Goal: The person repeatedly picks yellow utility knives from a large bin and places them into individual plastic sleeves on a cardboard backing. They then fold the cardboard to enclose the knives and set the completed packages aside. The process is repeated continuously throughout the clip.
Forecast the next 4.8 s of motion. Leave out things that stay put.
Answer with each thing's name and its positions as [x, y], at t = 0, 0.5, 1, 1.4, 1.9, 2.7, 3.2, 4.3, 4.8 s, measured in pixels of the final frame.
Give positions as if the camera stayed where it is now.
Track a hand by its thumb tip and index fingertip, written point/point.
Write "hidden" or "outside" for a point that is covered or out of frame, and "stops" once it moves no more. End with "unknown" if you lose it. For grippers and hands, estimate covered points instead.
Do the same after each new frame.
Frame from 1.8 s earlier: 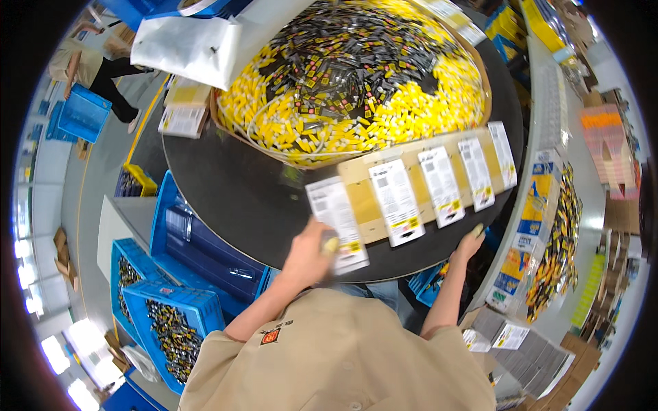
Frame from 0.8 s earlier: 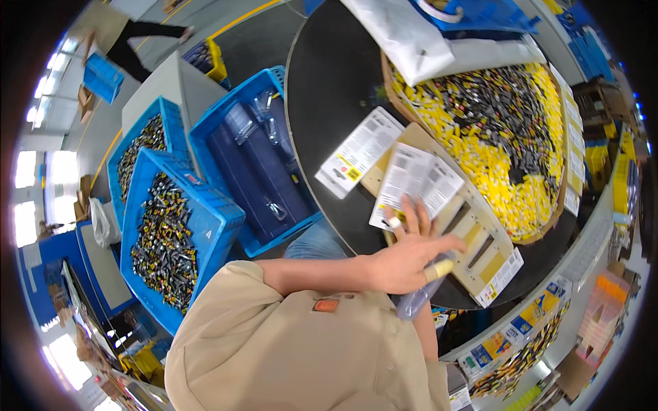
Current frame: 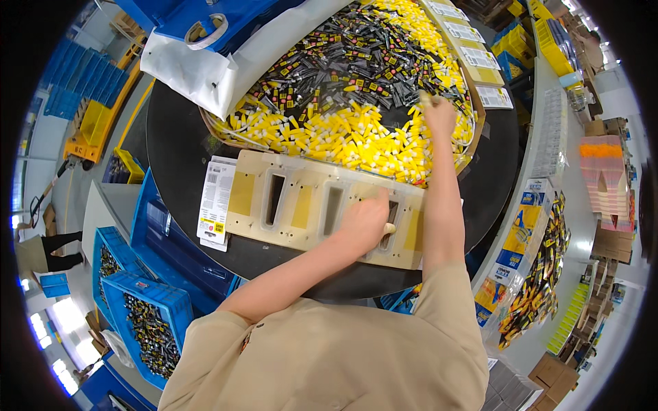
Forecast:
stack of clear plastic blisters: [382, 221] [325, 225] [287, 217] [260, 201] hidden hidden hidden hidden hidden
white printed backing card: [216, 201] [216, 201] [216, 201] [216, 201] [216, 201] [216, 201] [216, 201] [244, 201] [265, 204]
left hand: [390, 230]/[380, 205] [346, 213]/[335, 185] [296, 210]/[289, 183] [273, 181]/[268, 164] [342, 112]/[343, 105] [279, 172]/[287, 166] [288, 148]/[287, 140] [229, 190]/[223, 183] [362, 240]/[382, 221]
right hand: [424, 100]/[432, 100] [410, 83]/[422, 85] [346, 178]/[347, 169] [369, 100]/[370, 82] [396, 210]/[396, 197] [409, 146]/[404, 135] [353, 218]/[346, 210] [405, 234]/[405, 228] [449, 231]/[458, 225]

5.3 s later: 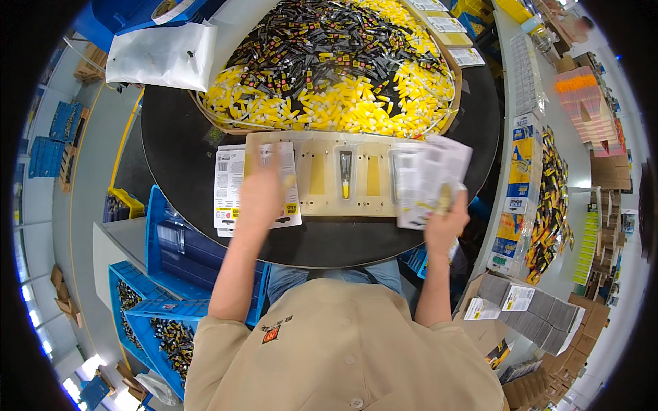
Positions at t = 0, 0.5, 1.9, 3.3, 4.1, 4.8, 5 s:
tan three-slot jig: [343, 175] [343, 175] [175, 110] hidden hidden hidden hidden
tan three-slot jig: [443, 21] [443, 21] [420, 159] [354, 181] stops
stack of clear plastic blisters: hidden hidden [328, 248] [386, 188] [391, 188] [323, 188] [287, 192]
white printed backing card: [413, 185] [342, 191] hidden hidden hidden hidden hidden
white printed backing card: [444, 175] [395, 192] hidden hidden hidden hidden hidden
white-backed blister package: hidden [446, 23] [400, 176] [533, 143] hidden hidden hidden
white-backed blister package: hidden hidden [436, 158] [533, 145] hidden hidden hidden
white-backed blister package: hidden hidden [466, 142] [533, 145] hidden hidden hidden
left hand: [293, 183]/[282, 147] [287, 186]/[285, 156] [325, 226]/[329, 215] [387, 192]/[390, 154] [397, 190]/[385, 161] [331, 181]/[319, 156] [308, 177]/[291, 154]
right hand: [436, 203]/[442, 185] [393, 207]/[403, 179] [468, 193]/[468, 197] [527, 165]/[521, 159] [398, 76]/[398, 75] [371, 94]/[366, 89] [369, 100]/[367, 87]

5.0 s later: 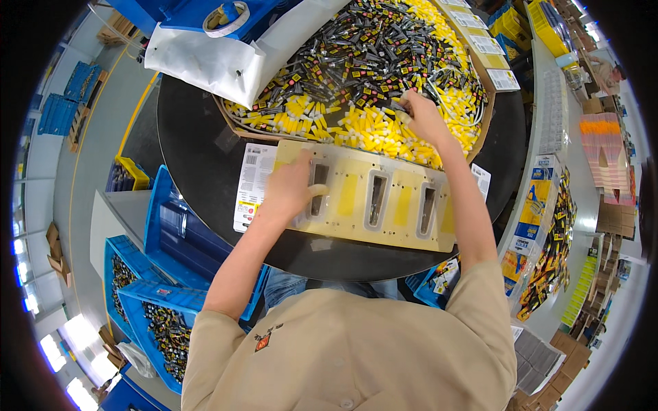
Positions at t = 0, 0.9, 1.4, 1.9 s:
black glue tube: hidden [404, 101] [426, 207] [426, 210]
left hand: [324, 188]/[310, 162] [336, 108]/[334, 102] [318, 172]/[313, 165] [334, 118]/[331, 110]
right hand: [398, 116]/[398, 102] [391, 110]/[400, 90] [425, 182]/[427, 172] [420, 108]/[417, 101]

